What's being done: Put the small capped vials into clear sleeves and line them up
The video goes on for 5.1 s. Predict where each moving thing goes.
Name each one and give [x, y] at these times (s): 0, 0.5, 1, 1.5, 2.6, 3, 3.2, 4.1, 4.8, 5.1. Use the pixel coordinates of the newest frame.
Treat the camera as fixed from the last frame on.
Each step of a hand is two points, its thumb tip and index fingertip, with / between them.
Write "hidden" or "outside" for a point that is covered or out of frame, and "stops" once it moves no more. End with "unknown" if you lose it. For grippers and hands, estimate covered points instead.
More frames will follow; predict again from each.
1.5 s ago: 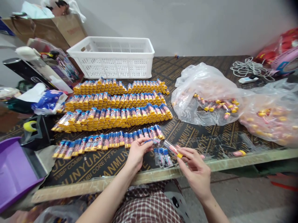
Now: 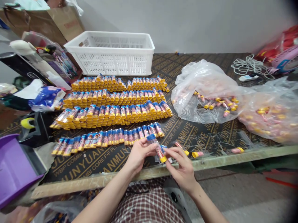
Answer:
pink vial with yellow cap: [160, 154] [164, 160] [164, 158] [148, 131] hidden hidden hidden hidden hidden hidden
clear sleeve with blue top: [155, 144] [162, 153] [161, 151] [147, 128] hidden hidden hidden hidden hidden hidden
pink vial with yellow cap: [197, 154] [197, 154] [197, 154] [198, 154] [179, 146] [174, 147] [166, 152] [167, 161] [150, 129] hidden
clear sleeve with blue top: hidden hidden hidden hidden [154, 139] [152, 140] [156, 144] [164, 154] [144, 127] hidden
pink vial with yellow cap: [182, 149] [182, 149] [182, 149] [182, 149] [182, 149] [182, 149] [182, 149] [182, 149] [201, 140] [292, 132]
left hand: [160, 145]/[158, 142] [167, 154]/[167, 155] [167, 153]/[167, 154] [153, 128]/[146, 121] [157, 138]/[154, 140] [152, 135]/[149, 141] [152, 136]/[152, 139] [171, 157]/[169, 156] [151, 132]/[145, 129] [164, 150]/[163, 146]
right hand: [169, 159]/[164, 148] [168, 167]/[165, 142] [166, 167]/[167, 140] [200, 152]/[198, 145] [184, 155]/[184, 149] [179, 159]/[179, 150] [173, 161]/[170, 153] [169, 170]/[169, 144] [197, 144]/[196, 141] [269, 119]/[272, 117]

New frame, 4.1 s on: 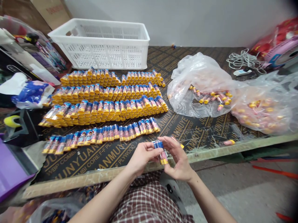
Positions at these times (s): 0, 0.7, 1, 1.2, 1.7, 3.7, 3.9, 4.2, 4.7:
pink vial with yellow cap: [162, 155] [143, 124] hidden hidden hidden hidden hidden hidden hidden
clear sleeve with blue top: [159, 149] [140, 122] hidden hidden hidden hidden hidden hidden hidden
pink vial with yellow cap: [179, 144] [192, 135] [277, 124] hidden hidden hidden hidden hidden hidden
bunch of pink vials with yellow caps: [212, 97] [212, 97] [212, 97] [212, 97] [212, 97] hidden [206, 107] [201, 114] [202, 127]
left hand: [166, 151]/[164, 150] [147, 127]/[141, 124] [160, 145]/[159, 141] [162, 145]/[159, 143] [164, 145]/[157, 146] unknown
right hand: [165, 164]/[164, 139] [192, 138]/[192, 135] [260, 112]/[263, 110] unknown

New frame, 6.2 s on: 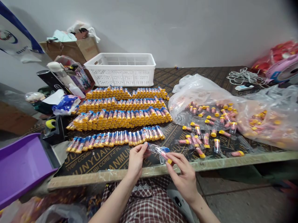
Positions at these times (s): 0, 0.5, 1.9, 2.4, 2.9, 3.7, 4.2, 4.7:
pink vial with yellow cap: [165, 157] [159, 162] hidden hidden hidden hidden hidden hidden
clear sleeve with blue top: [154, 149] [156, 155] hidden hidden hidden hidden hidden hidden
pink vial with yellow cap: hidden hidden hidden [181, 147] [175, 149] [162, 154] [164, 163] [162, 161]
clear sleeve with blue top: hidden hidden hidden [164, 150] [156, 143] [154, 145] [162, 155] [160, 155]
left hand: [149, 143]/[149, 146] [159, 153]/[159, 155] [163, 150]/[162, 151] [161, 151]/[162, 154] [157, 143]/[154, 142] [155, 142]/[153, 140] [166, 156]/[164, 157] [164, 154]/[162, 157]
right hand: [169, 163]/[165, 154] [165, 167]/[165, 146] [181, 143]/[177, 141] [179, 147]/[179, 145] [180, 156]/[179, 149] [171, 161]/[164, 153] [169, 171]/[164, 146] [166, 170]/[166, 143]

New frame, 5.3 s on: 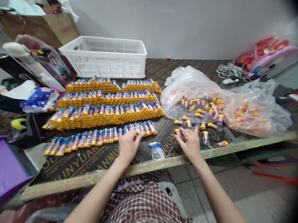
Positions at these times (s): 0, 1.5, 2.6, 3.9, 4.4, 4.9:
pink vial with yellow cap: [178, 134] [163, 148] [157, 162] hidden hidden hidden
clear sleeve with blue top: hidden [146, 142] [154, 153] hidden hidden hidden
pink vial with yellow cap: [189, 145] [189, 145] [189, 145] [187, 144] [169, 148] [164, 148]
clear sleeve with blue top: hidden hidden hidden [153, 146] [151, 144] [147, 142]
left hand: [144, 136]/[141, 137] [144, 137]/[143, 141] [160, 156]/[159, 156] [152, 146]/[152, 146] [151, 143]/[145, 141] [144, 136]/[144, 140]
right hand: [175, 135]/[177, 129] [169, 157]/[167, 150] [161, 169]/[156, 146] [185, 144]/[182, 138] [172, 152]/[170, 147] [170, 157]/[168, 149]

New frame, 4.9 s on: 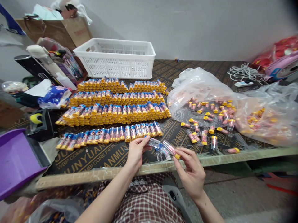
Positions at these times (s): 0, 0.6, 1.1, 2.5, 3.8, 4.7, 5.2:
pink vial with yellow cap: [171, 150] [161, 157] [164, 162] hidden hidden hidden hidden
clear sleeve with blue top: [153, 143] [157, 148] [161, 153] hidden hidden hidden hidden
pink vial with yellow cap: [191, 136] [191, 136] [191, 136] [185, 144] [169, 150] [163, 160] [166, 162]
clear sleeve with blue top: hidden hidden hidden [160, 147] [150, 142] [160, 152] [163, 153]
left hand: [151, 137]/[150, 141] [161, 148]/[158, 146] [167, 158]/[164, 157] [156, 149]/[156, 150] [150, 140]/[149, 141] [165, 153]/[164, 153] [169, 158]/[167, 159]
right hand: [176, 159]/[175, 152] [169, 162]/[168, 146] [166, 170]/[166, 145] [186, 146]/[184, 141] [175, 160]/[171, 152] [168, 165]/[167, 144] [167, 171]/[167, 145]

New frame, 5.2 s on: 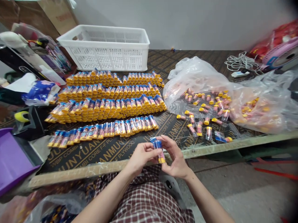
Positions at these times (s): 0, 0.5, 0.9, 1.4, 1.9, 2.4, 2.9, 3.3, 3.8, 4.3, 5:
pink vial with yellow cap: [160, 155] [107, 128] [104, 128] hidden hidden hidden hidden hidden hidden hidden hidden
clear sleeve with blue top: [157, 146] [106, 122] [104, 124] hidden hidden hidden hidden hidden hidden hidden hidden
pink vial with yellow cap: [192, 130] [192, 130] [192, 130] [192, 130] [192, 130] [190, 128] [169, 136] [161, 140] [156, 145] [152, 154] [149, 155]
clear sleeve with blue top: [220, 138] [217, 137] [216, 137] [205, 135] [177, 152] [147, 149] [138, 144] [139, 137] [137, 137] [148, 146] [145, 148]
left hand: [163, 151]/[162, 152] [113, 122]/[106, 122] [116, 121]/[109, 122] [166, 142]/[162, 141] [164, 141]/[164, 142] [150, 143]/[148, 139] [145, 139]/[143, 137] [141, 135]/[139, 136] [138, 133]/[138, 138] [152, 147]/[152, 147] [150, 147]/[149, 149]

